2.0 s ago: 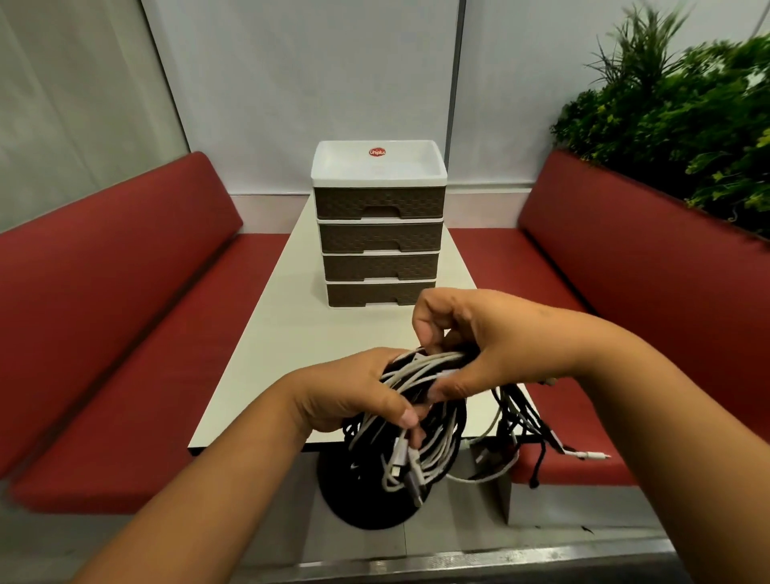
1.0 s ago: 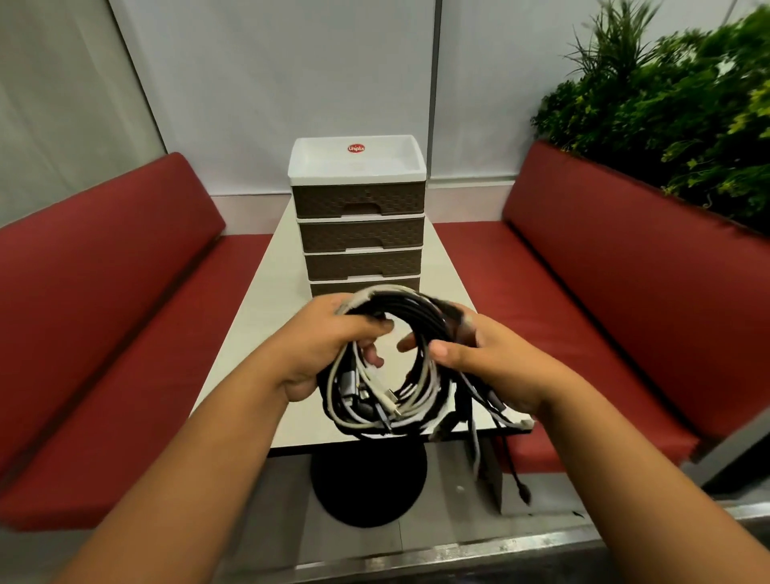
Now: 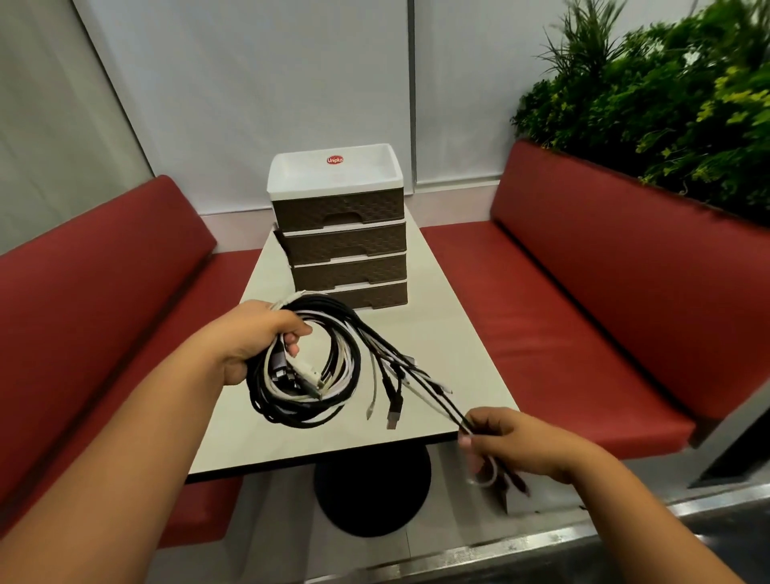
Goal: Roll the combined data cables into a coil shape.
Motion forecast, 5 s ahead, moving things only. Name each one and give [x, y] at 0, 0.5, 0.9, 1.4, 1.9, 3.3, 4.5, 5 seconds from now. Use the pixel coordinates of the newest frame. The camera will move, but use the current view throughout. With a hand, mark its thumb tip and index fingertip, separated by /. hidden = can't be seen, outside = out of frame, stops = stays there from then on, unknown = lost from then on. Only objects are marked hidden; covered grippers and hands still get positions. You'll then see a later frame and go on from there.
bundle of black and white data cables: [308, 359] [371, 402] [377, 416] [383, 386] [388, 386] [363, 355] [397, 347] [385, 344]
left hand: [306, 337]/[295, 337] [375, 362]/[371, 358] [395, 375]/[386, 369] [391, 344]/[372, 331] [395, 338]/[391, 334] [375, 320]/[386, 313] [388, 308]/[398, 304] [377, 303]/[393, 298]
right hand: [462, 442]/[469, 450] [415, 322]/[373, 300] [396, 310]/[383, 295] [394, 348]/[388, 308] [406, 359]/[393, 305] [448, 331]/[451, 335] [412, 388]/[395, 360] [450, 324]/[430, 321]

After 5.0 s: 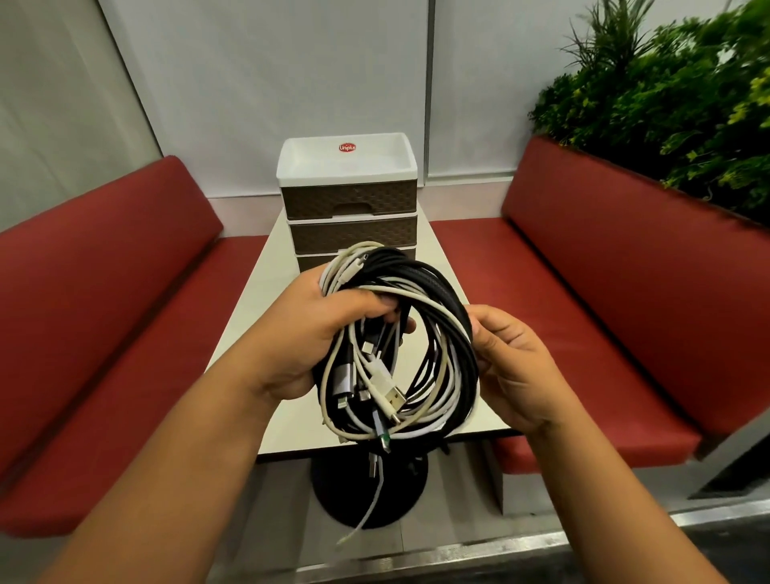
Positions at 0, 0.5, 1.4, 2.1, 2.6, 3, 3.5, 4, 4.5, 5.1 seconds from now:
bundle of black and white data cables: [396, 347] [406, 344] [393, 345] [367, 332] [391, 339] [396, 352] [395, 368] [402, 384] [420, 387] [413, 387]
left hand: [390, 303]/[408, 298] [396, 303]/[403, 290] [377, 313]/[384, 297] [356, 306]/[361, 288] [393, 325]/[386, 285] [397, 346]/[399, 306] [392, 356]/[405, 320] [408, 387]/[411, 345] [419, 401]/[419, 353] [406, 402]/[410, 355]
right hand: [464, 328]/[445, 324] [400, 348]/[403, 340] [451, 321]/[406, 325] [391, 330]/[378, 320] [386, 337]/[377, 337] [398, 351]/[381, 344] [393, 367]/[376, 361] [412, 385]/[400, 377] [424, 395]/[419, 378] [423, 398]/[426, 406]

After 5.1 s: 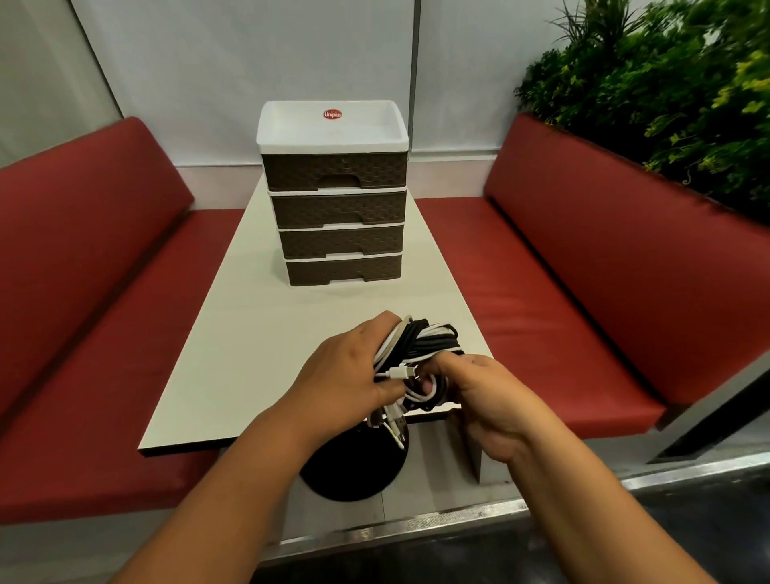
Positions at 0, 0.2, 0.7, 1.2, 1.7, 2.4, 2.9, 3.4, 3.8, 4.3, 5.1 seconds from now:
bundle of black and white data cables: [411, 367] [414, 370] [407, 359] [399, 365] [395, 344] [381, 332] [355, 327] [328, 311] [312, 305] [379, 348] [452, 369]
left hand: [403, 382]/[408, 335] [405, 382]/[412, 338] [394, 352]/[396, 315] [381, 338]/[385, 314] [371, 319]/[373, 295] [360, 307]/[353, 292] [325, 310]/[321, 287] [300, 300]/[287, 278] [283, 295]/[267, 271] [351, 330]/[356, 308] [416, 322]/[414, 331]
right hand: [422, 378]/[426, 386] [426, 375]/[438, 384] [433, 362]/[435, 384] [433, 383]/[446, 391] [435, 384]/[429, 384] [432, 371]/[436, 396] [434, 395]/[430, 372] [427, 382]/[434, 405] [433, 430]/[433, 429] [394, 371]/[394, 329] [470, 371]/[471, 364]

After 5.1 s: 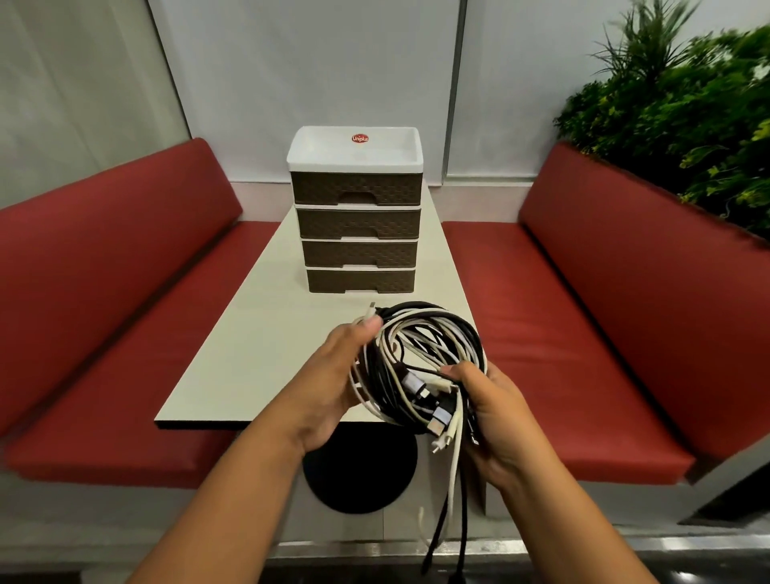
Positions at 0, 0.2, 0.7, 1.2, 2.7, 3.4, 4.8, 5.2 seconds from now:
bundle of black and white data cables: [417, 367] [409, 371] [345, 316] [342, 288] [330, 326] [363, 354] [359, 364] [359, 360]
left hand: [382, 318]/[392, 331] [395, 345]/[383, 336] [325, 289]/[313, 281] [312, 255]/[315, 246] [312, 300]/[329, 303] [349, 330]/[351, 334] [336, 336]/[343, 325] [361, 328]/[368, 320]
right hand: [435, 371]/[436, 364] [428, 376]/[423, 368] [372, 408]/[379, 398] [372, 333]/[360, 324] [330, 315]/[327, 318] [369, 336]/[363, 342] [396, 335]/[399, 337] [396, 351]/[391, 348]

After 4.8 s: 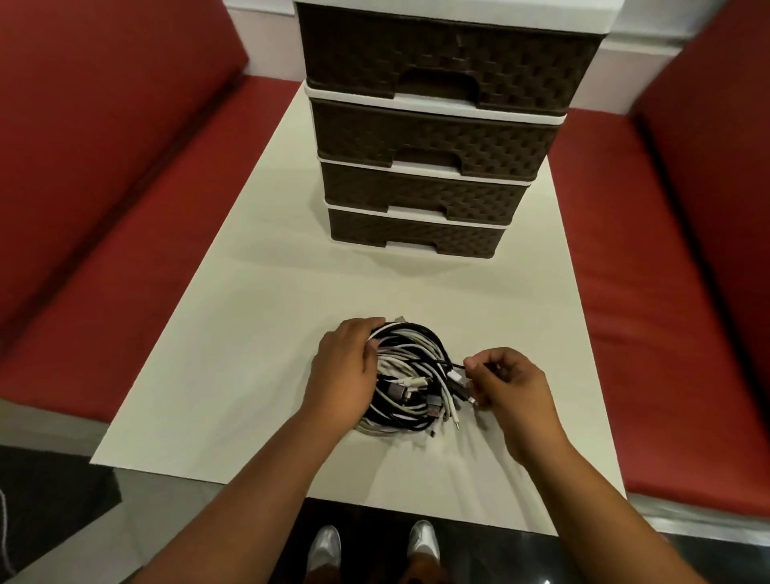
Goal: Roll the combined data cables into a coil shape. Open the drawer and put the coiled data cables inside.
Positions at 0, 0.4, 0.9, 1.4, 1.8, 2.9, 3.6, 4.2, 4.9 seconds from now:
left hand: [368, 342]/[382, 321] [415, 360]/[426, 339] [418, 384]/[436, 369] [417, 386]/[434, 368] [419, 387]/[433, 367] [384, 362]/[384, 327] [394, 341]/[386, 307] outside outside
right hand: [469, 361]/[474, 367] [465, 392]/[459, 389] [456, 410]/[458, 395] [450, 389]/[447, 379] [477, 371]/[450, 384] [422, 364]/[422, 338] [428, 350]/[418, 351] [430, 241]/[420, 252] [418, 237]/[415, 234]

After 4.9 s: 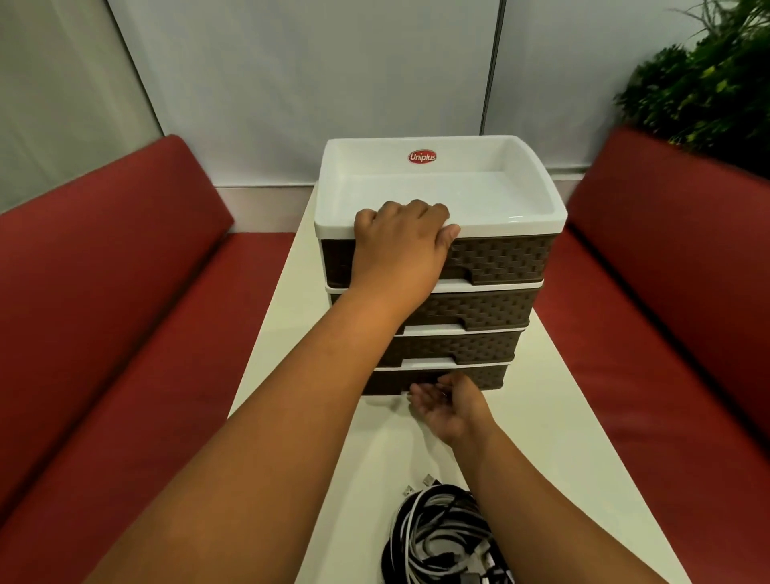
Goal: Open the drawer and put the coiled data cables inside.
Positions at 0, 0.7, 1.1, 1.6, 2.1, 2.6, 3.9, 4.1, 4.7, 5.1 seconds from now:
bundle of black and white data cables: [445, 544] [445, 544] [445, 544] [445, 544] [447, 554] [455, 560] [439, 407] [442, 419] [430, 416] [434, 414]
brown woven-pattern plastic drawer: [431, 379] [432, 423] stops
left hand: [447, 223]/[436, 212] [448, 224]/[435, 215] [448, 223]/[437, 214] [405, 389]/[391, 346] [437, 542]/[395, 538] [423, 542]/[399, 541] [411, 375]/[383, 372] [414, 389]/[386, 395] [407, 378]/[390, 390] [396, 388]/[380, 400]
right hand: [433, 385]/[429, 383] [443, 453]/[428, 443] [450, 447]/[438, 440] [546, 476]/[532, 470] [468, 539]/[488, 536] [480, 550]/[493, 537] [460, 385]/[463, 376] [453, 392]/[462, 395] [445, 381]/[454, 391] [472, 380]/[478, 380]

